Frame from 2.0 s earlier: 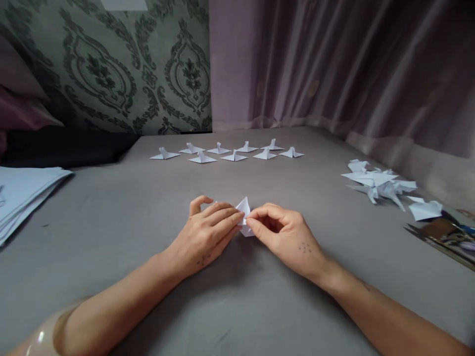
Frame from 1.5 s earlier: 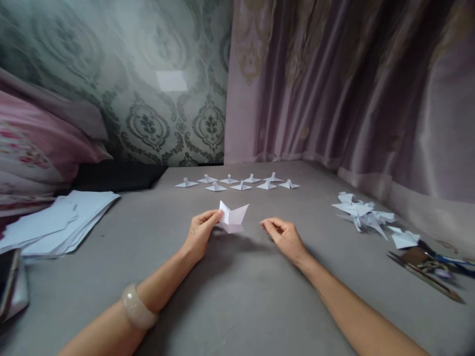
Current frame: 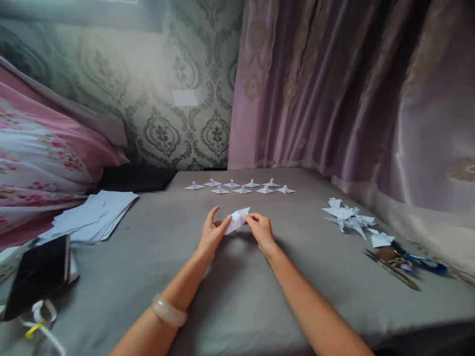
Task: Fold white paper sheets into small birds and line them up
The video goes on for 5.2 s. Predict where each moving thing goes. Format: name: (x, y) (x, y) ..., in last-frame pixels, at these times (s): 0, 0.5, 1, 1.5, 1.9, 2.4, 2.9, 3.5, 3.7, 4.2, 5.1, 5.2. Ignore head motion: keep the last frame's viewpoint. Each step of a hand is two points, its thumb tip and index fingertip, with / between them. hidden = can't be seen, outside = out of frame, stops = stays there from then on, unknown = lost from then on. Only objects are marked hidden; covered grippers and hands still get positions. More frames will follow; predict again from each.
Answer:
folded white paper: (237, 221) (238, 222) (234, 223) (235, 224) (237, 227) (237, 232) (238, 233) (239, 225) (240, 226) (242, 232) (236, 231) (235, 232)
left hand: (233, 216)/(222, 208) (235, 222)/(234, 220) (232, 222)/(232, 219) (234, 224)/(234, 223) (235, 228)/(234, 229) (237, 226)/(233, 229) (236, 227)/(231, 225) (234, 225)/(229, 226) (242, 232)/(238, 229) (245, 236)/(241, 239) (236, 230)/(236, 233) (235, 229)/(235, 234)
right hand: (246, 216)/(243, 220) (244, 219)/(243, 223) (241, 224)/(239, 219) (240, 224)/(237, 223) (240, 226)/(239, 227) (238, 227)/(239, 229) (241, 224)/(243, 226) (236, 226)/(235, 224) (238, 225)/(237, 230) (242, 223)/(238, 230) (237, 228)/(235, 233) (235, 231)/(236, 234)

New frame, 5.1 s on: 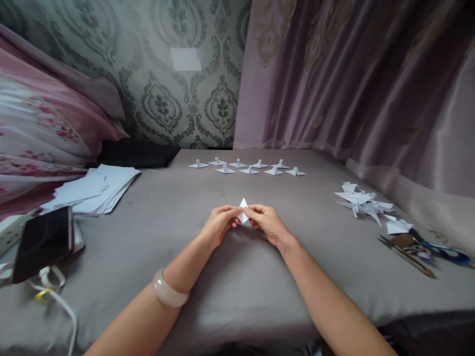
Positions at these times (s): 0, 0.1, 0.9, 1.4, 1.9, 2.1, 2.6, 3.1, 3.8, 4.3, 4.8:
folded white paper: (243, 211) (243, 212) (243, 216) (244, 211) (241, 208) (238, 202) (240, 211) (240, 209) stops
left hand: (244, 209)/(243, 213) (243, 209)/(242, 214) (242, 212)/(242, 217) (249, 221)/(242, 224) (239, 212)/(238, 216) (226, 204)/(227, 203) (235, 203)/(241, 203) (232, 210)/(239, 208) (236, 203)/(237, 207) (236, 203)/(237, 207) (234, 200)/(235, 205)
right hand: (245, 207)/(242, 213) (243, 211)/(243, 214) (242, 213)/(243, 215) (244, 212)/(246, 213) (240, 211)/(239, 211) (244, 202)/(237, 203) (248, 209)/(236, 208) (247, 210)/(242, 208) stops

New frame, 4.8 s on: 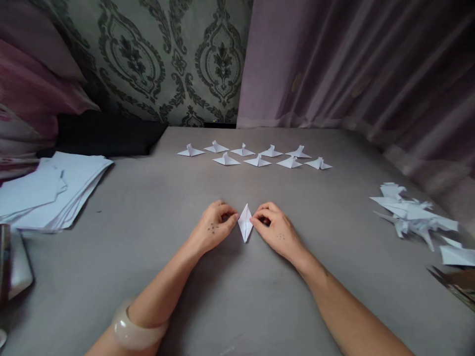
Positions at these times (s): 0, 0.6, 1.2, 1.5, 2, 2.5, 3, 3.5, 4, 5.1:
folded white paper: (246, 222) (245, 222) (246, 219) (247, 218) (250, 223) (248, 215) (251, 232) (246, 233) stops
left hand: (238, 215)/(239, 219) (239, 218)/(238, 220) (238, 236)/(247, 225) (248, 238)/(249, 231) (252, 239)/(248, 229) (238, 215)/(245, 222) (252, 226)/(249, 224) (237, 231)/(247, 230) (239, 230)/(243, 231) (239, 227)/(239, 230)
right hand: (253, 218)/(252, 223) (253, 219)/(254, 223) (259, 229)/(244, 219) (260, 232)/(247, 220) (268, 238)/(256, 234) (256, 221)/(252, 216) (257, 229)/(258, 240) (262, 235)/(250, 231) (256, 233)/(251, 235) (255, 227)/(256, 233)

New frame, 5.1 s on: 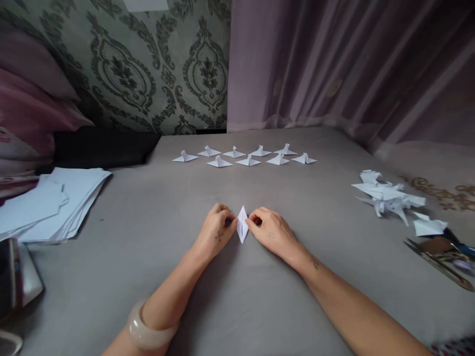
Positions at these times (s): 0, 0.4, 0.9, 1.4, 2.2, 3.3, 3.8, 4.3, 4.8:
folded white paper: (242, 224) (243, 225) (243, 225) (243, 226) (250, 209) (251, 224) (244, 228) (239, 226) (239, 229)
left hand: (235, 221)/(235, 224) (237, 223)/(245, 223) (233, 232)/(246, 229) (240, 224)/(238, 224) (245, 220)/(241, 220) (244, 222)/(244, 217) (249, 233)/(248, 215) (240, 226)/(242, 218) (249, 225)/(248, 224)
right hand: (249, 219)/(251, 225) (252, 221)/(247, 221) (261, 234)/(244, 226) (260, 232)/(244, 228) (262, 221)/(260, 217) (258, 222)/(252, 223) (247, 233)/(244, 224) (241, 229)/(241, 223) (239, 217)/(238, 218)

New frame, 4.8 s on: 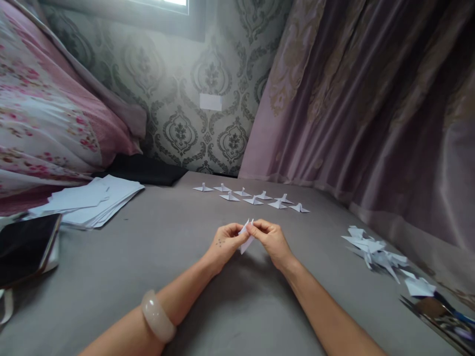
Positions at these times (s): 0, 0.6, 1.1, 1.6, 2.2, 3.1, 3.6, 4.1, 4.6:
folded white paper: (246, 236) (252, 243) (246, 237) (249, 245) stops
left hand: (255, 230)/(253, 236) (258, 237)/(258, 242) (250, 232)/(245, 240) (251, 237)/(247, 235) (238, 248)/(251, 248) (249, 239)/(247, 244) stops
right hand: (248, 225)/(246, 229) (254, 227)/(251, 231) (254, 226)/(248, 235) (252, 238)/(251, 242) (259, 252)/(249, 244) (258, 243)/(254, 249) stops

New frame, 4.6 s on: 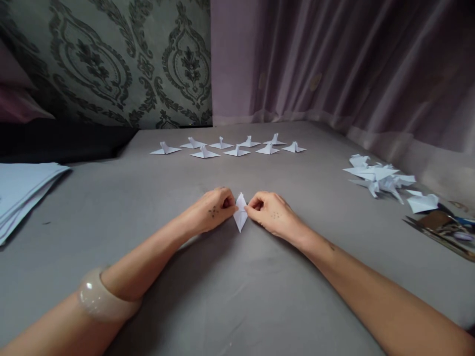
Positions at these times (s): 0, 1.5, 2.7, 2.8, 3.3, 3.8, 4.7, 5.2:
folded white paper: (240, 212) (241, 212) (250, 216) (250, 218) (255, 219) (251, 209) stops
left hand: (235, 207)/(231, 210) (249, 220)/(243, 214) (235, 213)/(242, 204) (233, 223)/(248, 213) (244, 221)/(255, 216) (246, 213)/(248, 218) (246, 211)/(245, 215) (244, 211)/(240, 219)
right hand: (248, 208)/(251, 213) (260, 218)/(245, 215) (256, 209)/(254, 208) (257, 210)/(253, 212) (262, 213)/(249, 213) (259, 218)/(253, 220) (259, 212)/(258, 217) (258, 212)/(258, 219)

